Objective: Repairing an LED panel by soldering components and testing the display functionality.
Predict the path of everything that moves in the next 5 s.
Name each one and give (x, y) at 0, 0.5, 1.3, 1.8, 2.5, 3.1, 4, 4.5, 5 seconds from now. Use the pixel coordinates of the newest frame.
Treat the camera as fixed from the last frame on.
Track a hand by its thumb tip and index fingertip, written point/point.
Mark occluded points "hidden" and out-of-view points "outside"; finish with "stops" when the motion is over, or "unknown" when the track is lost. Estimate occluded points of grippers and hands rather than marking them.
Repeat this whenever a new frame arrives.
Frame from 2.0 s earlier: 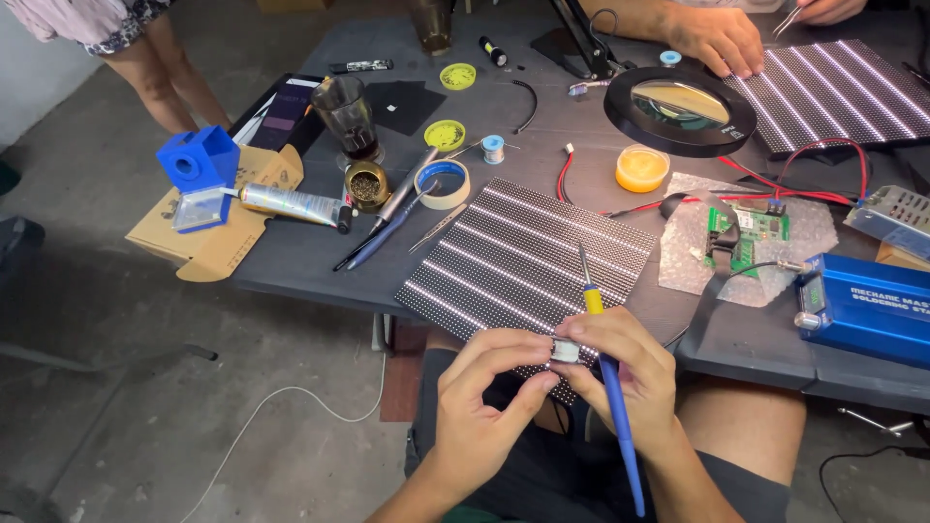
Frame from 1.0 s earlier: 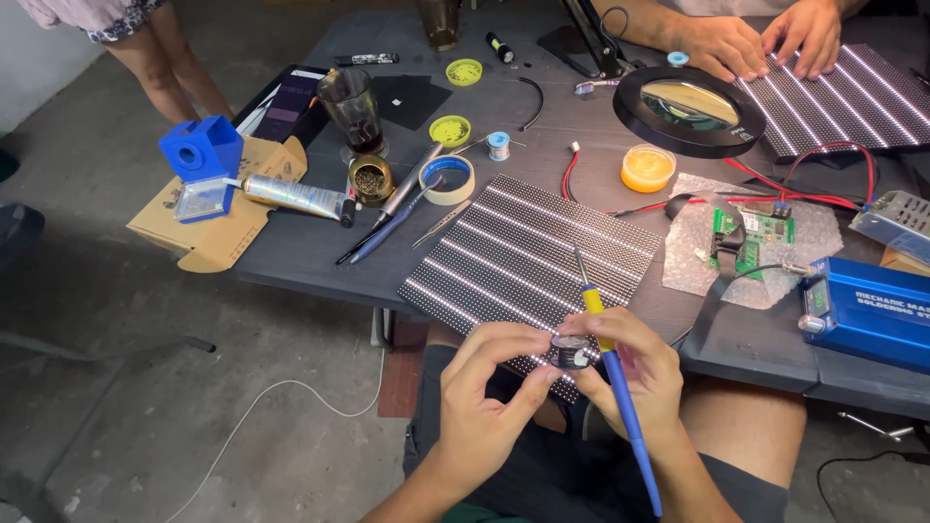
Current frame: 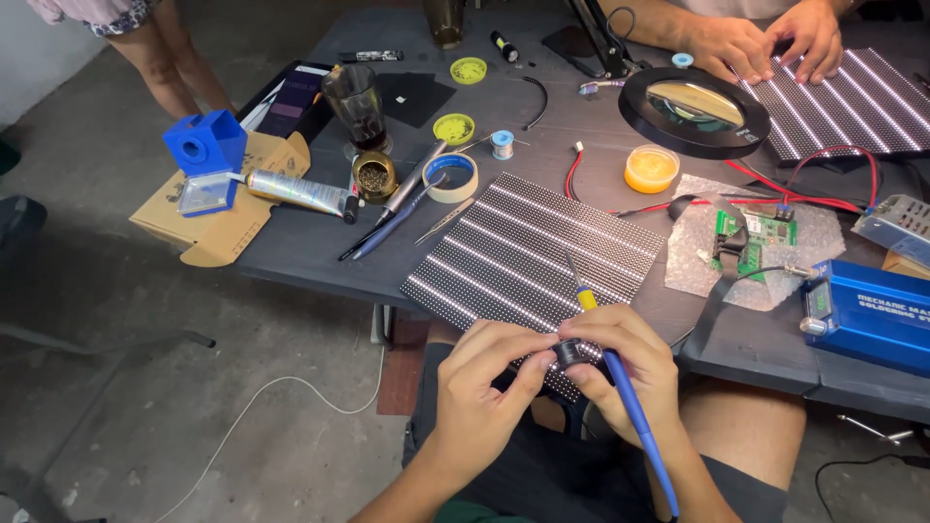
small round black magnifier loupe: (568, 353) (585, 344) (571, 360) (583, 355) (572, 356) (567, 356) (574, 352) (571, 354) (570, 358)
left hand: (548, 353)/(554, 340) (529, 344)/(542, 330) (545, 356)/(551, 349) (527, 354)/(536, 344) (560, 379)/(547, 342) (550, 361)/(560, 331) (569, 365)/(562, 360) (559, 364)/(553, 360) (550, 354)/(550, 342)
right hand: (572, 363)/(565, 330) (591, 354)/(593, 327) (578, 370)/(583, 346) (585, 362)/(588, 341) (575, 366)/(574, 348) (578, 371)/(577, 341) (571, 361)/(570, 338) (572, 362)/(568, 338) (569, 368)/(574, 342)

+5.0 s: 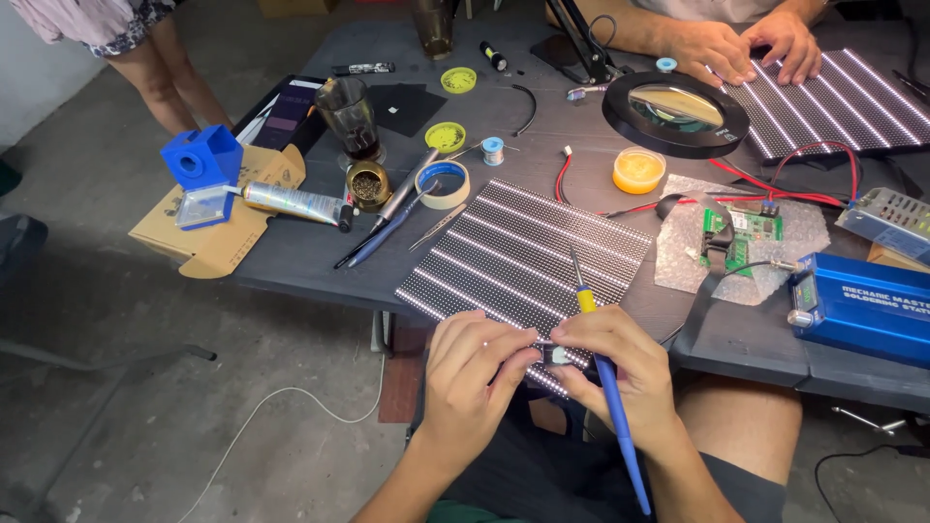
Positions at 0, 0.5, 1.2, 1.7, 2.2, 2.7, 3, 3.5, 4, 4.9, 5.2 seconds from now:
small round black magnifier loupe: (554, 353) (558, 351) (552, 353) (554, 352) (559, 354) (565, 348) (561, 351) (559, 355) (541, 361) (546, 371) (559, 370)
left hand: (533, 349)/(533, 338) (523, 342)/(531, 340) (525, 345)/(535, 344) (520, 344)/(531, 342) (511, 361)/(519, 368) (510, 364)/(510, 384) (518, 371)/(519, 379) (528, 372)/(530, 375) (517, 372)/(522, 373) (527, 382)/(532, 380) (516, 381)/(523, 382)
right hand: (554, 363)/(557, 338) (556, 362)/(560, 335) (550, 364)/(554, 337) (552, 366)/(559, 337) (555, 365)/(560, 337) (566, 359)/(556, 330) (567, 362)/(573, 333) (562, 368)/(565, 338) (547, 373)/(542, 343) (561, 379)/(551, 369) (561, 384)/(554, 368)

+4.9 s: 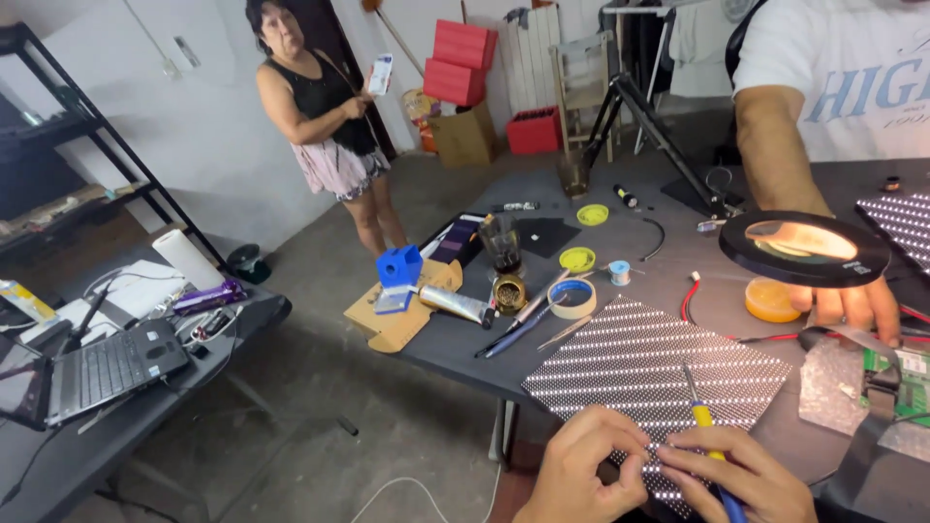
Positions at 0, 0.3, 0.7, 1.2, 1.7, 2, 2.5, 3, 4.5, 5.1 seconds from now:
blue and yellow soldering iron: (718, 465) (721, 473) (714, 473) (709, 474) (707, 458) (705, 451) (710, 458) outside outside outside
small round black magnifier loupe: (654, 455) (665, 454) (662, 457) (658, 448) (660, 444) (658, 448) (636, 450) (639, 462) (660, 477) (660, 474)
left hand: (633, 455)/(636, 452) (621, 447)/(628, 450) (653, 452)/(649, 450) (631, 443)/(627, 455) (657, 451)/(643, 421) (650, 445)/(639, 425) (626, 446)/(625, 435) (626, 451)/(634, 445) (638, 472)/(652, 456) (591, 424)/(590, 416)
right hand: (669, 467)/(658, 453) (667, 469)/(660, 451) (665, 474)/(653, 452) (660, 457)/(651, 445) (662, 447)/(657, 436) (663, 453)/(654, 440) (671, 476)/(661, 451) outside outside outside

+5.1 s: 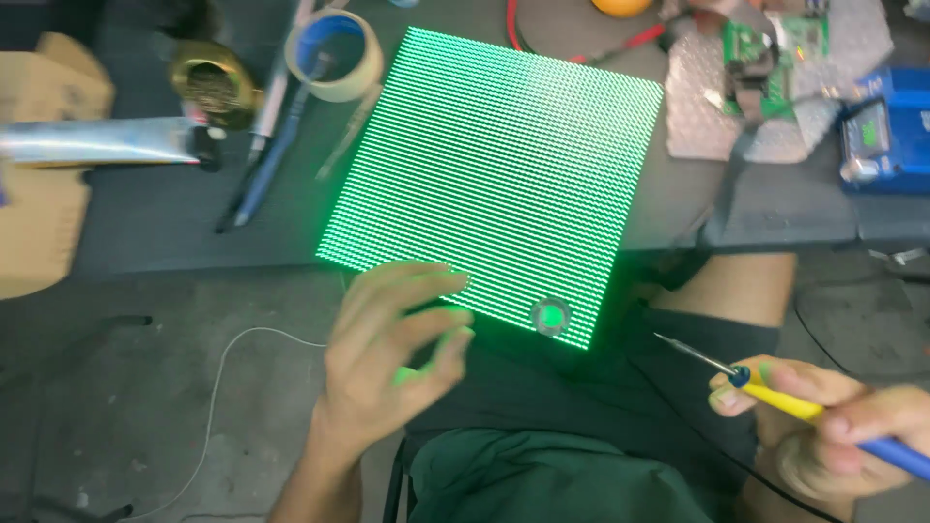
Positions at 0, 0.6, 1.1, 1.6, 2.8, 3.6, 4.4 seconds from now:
blue and yellow soldering iron: (836, 423) (895, 395) (908, 312) (904, 311) (768, 307) (912, 422) (870, 431)
small blue spool of solder wire: outside outside outside outside (421, 444) (486, 474) (509, 465)
left hand: (464, 331)/(459, 324) (263, 230)/(264, 199) outside outside (481, 418)/(462, 417) (547, 435)/(520, 455) (547, 426)/(530, 455)
right hand: (841, 452)/(825, 423) (909, 452)/(817, 367) outside/(804, 293) outside/(823, 317) (757, 307)/(715, 307) outside/(836, 413) (879, 426)/(776, 432)

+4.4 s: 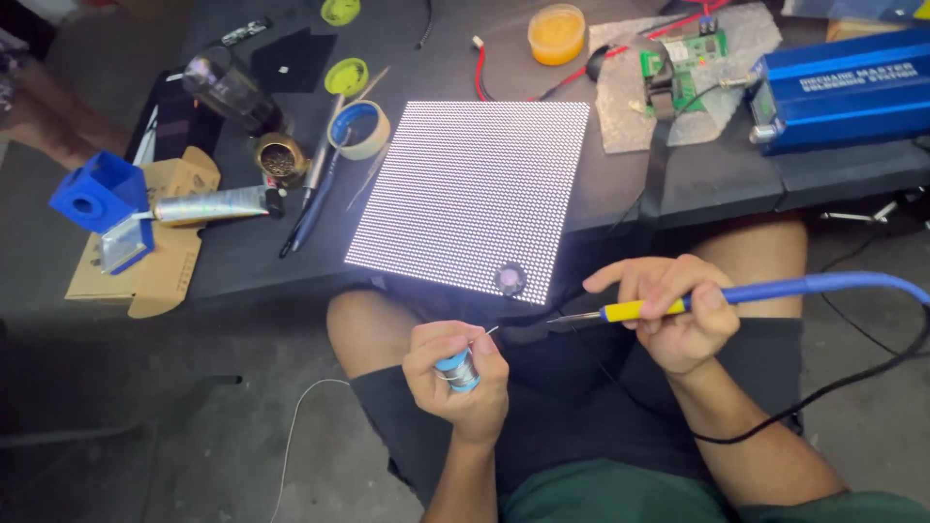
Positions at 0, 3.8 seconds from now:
small blue spool of solder wire: (458, 370) (397, 377)
left hand: (480, 336)/(459, 346) (432, 364)/(420, 351)

